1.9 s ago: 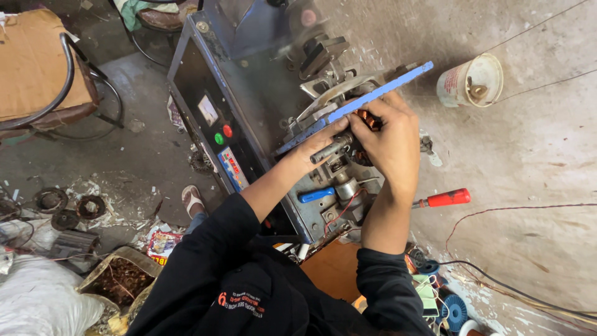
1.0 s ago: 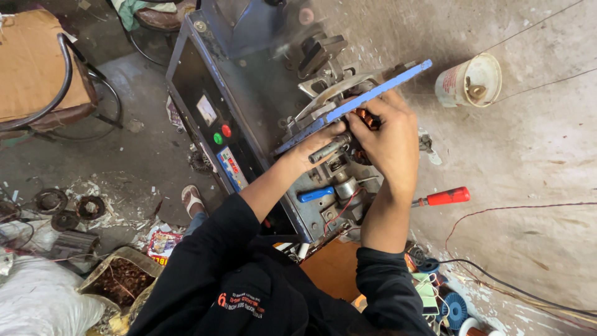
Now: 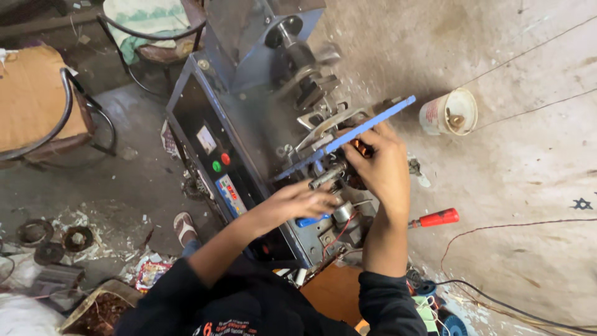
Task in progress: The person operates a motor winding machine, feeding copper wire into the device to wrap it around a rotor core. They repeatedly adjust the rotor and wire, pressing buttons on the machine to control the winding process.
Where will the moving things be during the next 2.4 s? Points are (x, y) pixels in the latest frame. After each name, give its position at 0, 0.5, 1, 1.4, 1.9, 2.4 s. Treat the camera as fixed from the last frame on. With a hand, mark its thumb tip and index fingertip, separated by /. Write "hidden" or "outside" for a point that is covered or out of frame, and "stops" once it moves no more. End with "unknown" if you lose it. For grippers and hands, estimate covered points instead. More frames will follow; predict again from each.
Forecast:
bent perforated metal winding arm: hidden (266, 85) (288, 72) (271, 91) (268, 84) (268, 84)
left hand: (311, 195)/(326, 184) (230, 117)/(239, 110) (275, 80)/(283, 100) (289, 108)/(275, 63) (293, 180)/(295, 170) (341, 180)/(327, 143)

